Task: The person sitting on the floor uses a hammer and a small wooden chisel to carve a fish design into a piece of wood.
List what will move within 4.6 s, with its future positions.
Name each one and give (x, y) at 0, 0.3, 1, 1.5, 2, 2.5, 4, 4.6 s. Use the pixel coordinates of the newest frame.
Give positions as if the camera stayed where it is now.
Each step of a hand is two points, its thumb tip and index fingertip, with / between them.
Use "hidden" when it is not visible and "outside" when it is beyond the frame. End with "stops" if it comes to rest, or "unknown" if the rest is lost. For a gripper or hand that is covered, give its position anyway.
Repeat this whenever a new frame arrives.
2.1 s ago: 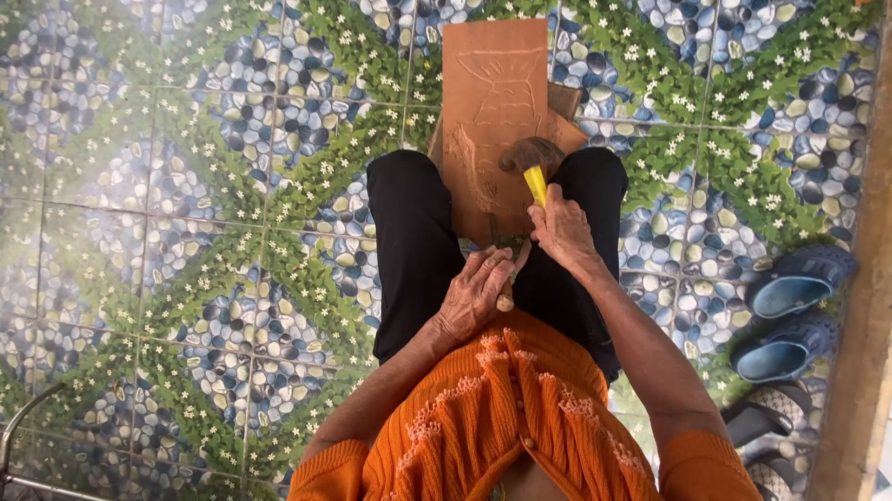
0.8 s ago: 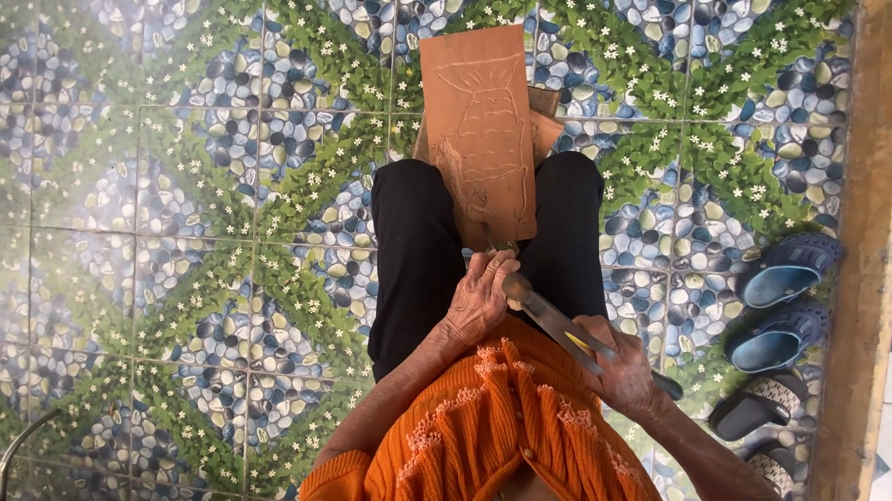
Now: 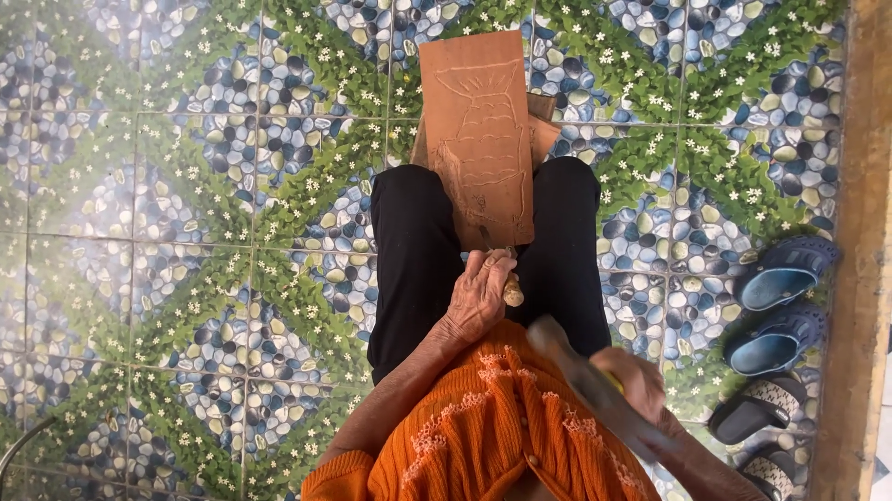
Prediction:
claw hammer with yellow and black handle: (602, 387) (602, 365) (603, 367) (593, 383) (580, 353) (615, 392) (595, 367) (585, 348)
small chisel with wooden handle: (511, 289) (512, 288) (510, 294) (510, 297) (511, 298) (515, 299) (529, 296) (522, 290)
left hand: (512, 273)/(512, 259) (512, 271)/(513, 258) (516, 273)/(514, 261) (514, 275)/(512, 266) (515, 275)/(511, 267) (515, 277)/(513, 268) (545, 271)/(529, 284) (539, 268)/(526, 280)
right hand: (588, 367)/(601, 363) (588, 359)/(602, 350) (591, 362)/(603, 356) (582, 365)/(585, 371) (581, 353)/(588, 342) (593, 364)/(621, 402) (585, 375)/(580, 356) (581, 352)/(574, 343)

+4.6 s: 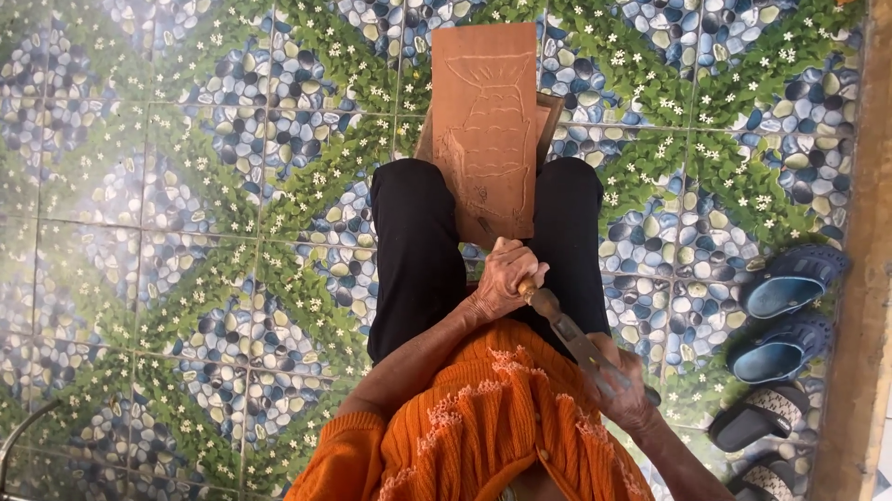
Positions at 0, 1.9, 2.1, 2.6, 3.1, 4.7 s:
claw hammer with yellow and black handle: (585, 348) (628, 389) (588, 332) (621, 365) (619, 370) (607, 339)
right hand: (581, 352)/(574, 342) (604, 349)/(616, 373) (586, 345)/(585, 333) (602, 360)/(603, 349) (603, 368)/(602, 355) (594, 351)/(596, 350)

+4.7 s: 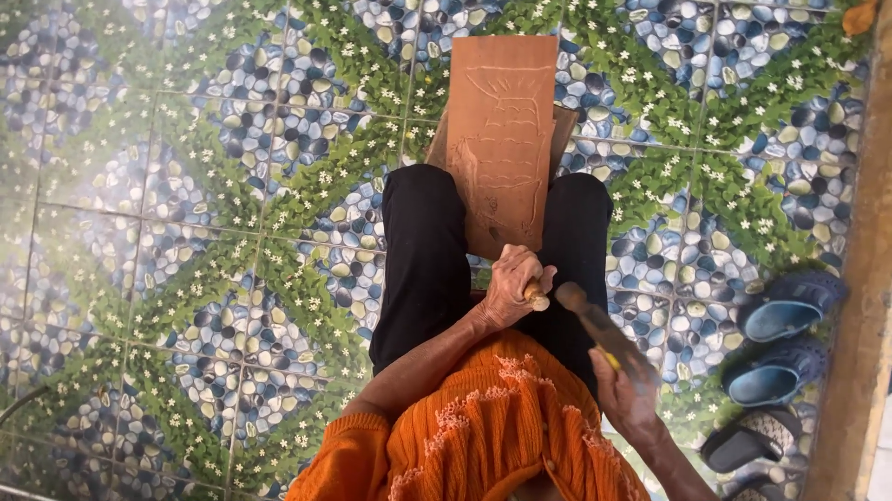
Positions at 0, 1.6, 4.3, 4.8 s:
claw hammer with yellow and black handle: (609, 348) (642, 399) (614, 341) (670, 398)
right hand: (596, 359)/(598, 359) (612, 374)/(609, 378) (601, 347)/(598, 328) (640, 368)/(635, 375)

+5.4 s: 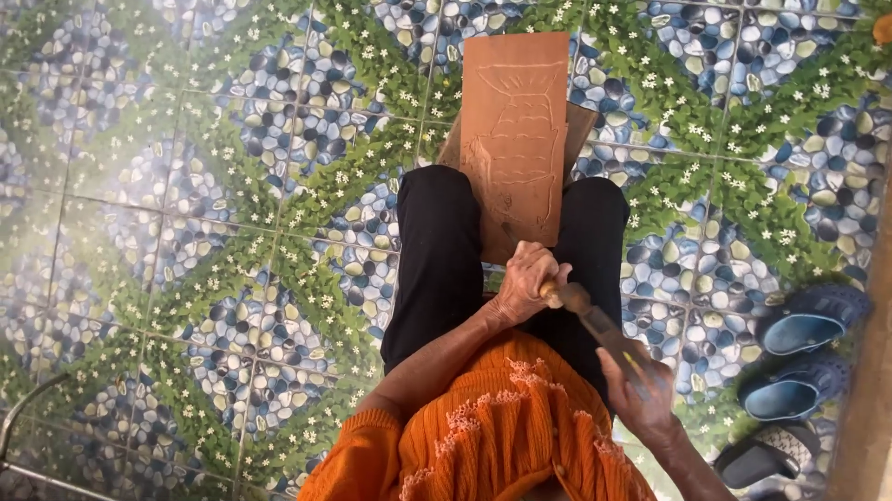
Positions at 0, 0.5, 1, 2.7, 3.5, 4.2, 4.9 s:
claw hammer with yellow and black handle: (616, 345) (678, 391) (671, 406) (619, 347) (649, 322) (616, 211) (583, 185)
small chisel with wooden handle: (549, 292) (551, 294) (549, 292) (554, 291) (524, 329) (452, 260) (462, 254)
left hand: (563, 263)/(547, 276) (563, 266)/(546, 277) (563, 266)/(546, 279) (567, 263)/(550, 276) (541, 308)/(524, 311) (462, 261)/(458, 226) (476, 260)/(470, 217)
right hand: (606, 354)/(610, 350) (635, 375)/(633, 365) (630, 380)/(639, 368) (605, 350)/(609, 350) (626, 335)/(625, 334) (581, 222)/(592, 219) (557, 190)/(566, 186)

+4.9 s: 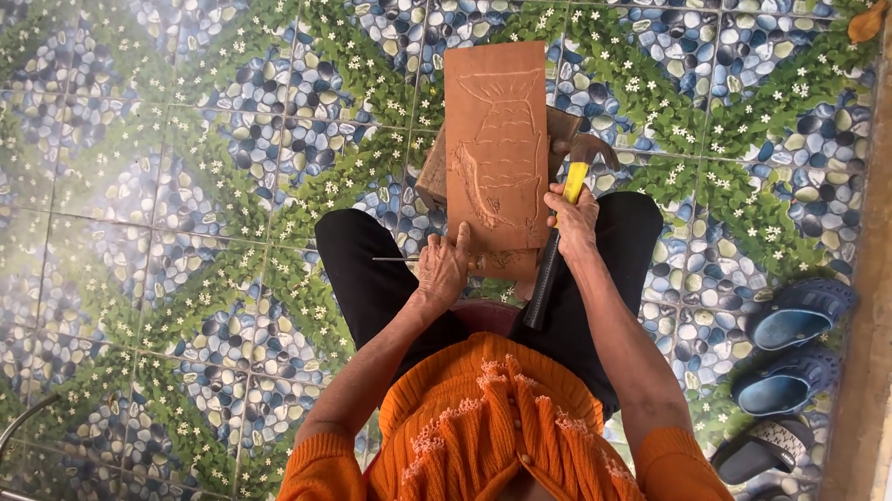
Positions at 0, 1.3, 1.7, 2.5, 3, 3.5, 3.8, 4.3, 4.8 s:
claw hammer with yellow and black handle: (573, 188) (579, 234) stops
small chisel with wooden handle: (453, 260) (549, 152) (571, 155) (570, 155) (577, 149) stops
reddish wooden board with fish carving: (496, 146) (465, 163) stops
left hand: (468, 266)/(460, 223) (571, 180)/(564, 153) (595, 180)/(585, 153) (594, 173)/(582, 153) (595, 169)/(591, 142) (597, 170)/(593, 148) stops
right hand: (547, 193)/(556, 190) (569, 241)/(563, 236) (571, 243)/(565, 237) (568, 243)/(562, 238) (567, 243)/(561, 237) (566, 241)/(561, 235) (566, 242)/(562, 237) stops

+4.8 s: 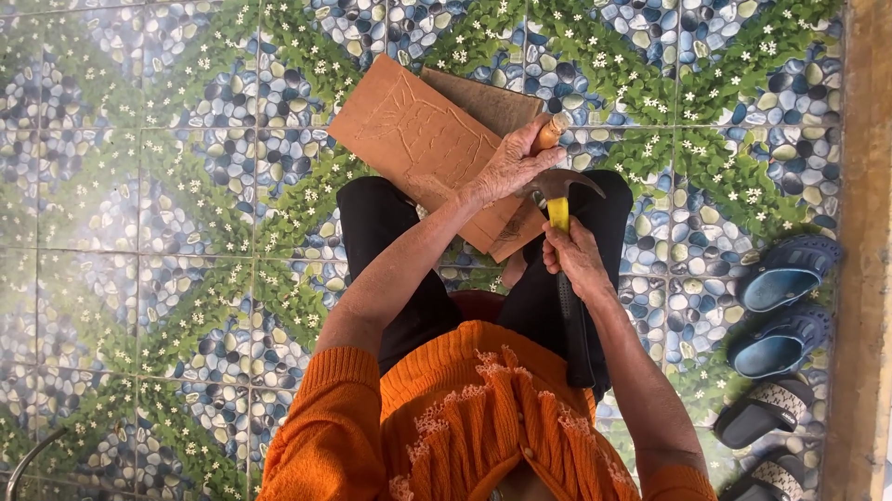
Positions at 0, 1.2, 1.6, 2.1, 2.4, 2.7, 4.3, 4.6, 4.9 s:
claw hammer with yellow and black handle: (559, 218) (679, 138) (643, 166) (633, 165) (639, 170) (574, 198) (546, 192) (548, 204) (537, 222)
small chisel with wooden handle: (549, 134) (550, 142) (550, 150) (544, 141) (491, 95) (383, 84) (507, 143) (497, 158) (489, 169)
left hand: (567, 157)/(562, 134) (560, 167)/(557, 150) (563, 173)/(558, 154) (561, 161)/(555, 145) (482, 89)/(479, 78) (396, 93)/(391, 70) (517, 149)/(515, 149) (498, 156)/(513, 176) (494, 166)/(513, 184)
right hand: (546, 227)/(545, 228) (660, 150)/(654, 152) (630, 173)/(625, 184) (626, 172)/(620, 181) (618, 179)/(617, 173) (559, 206)/(553, 191) (531, 197)/(535, 189) (536, 212)/(536, 210) (532, 237)/(533, 245)

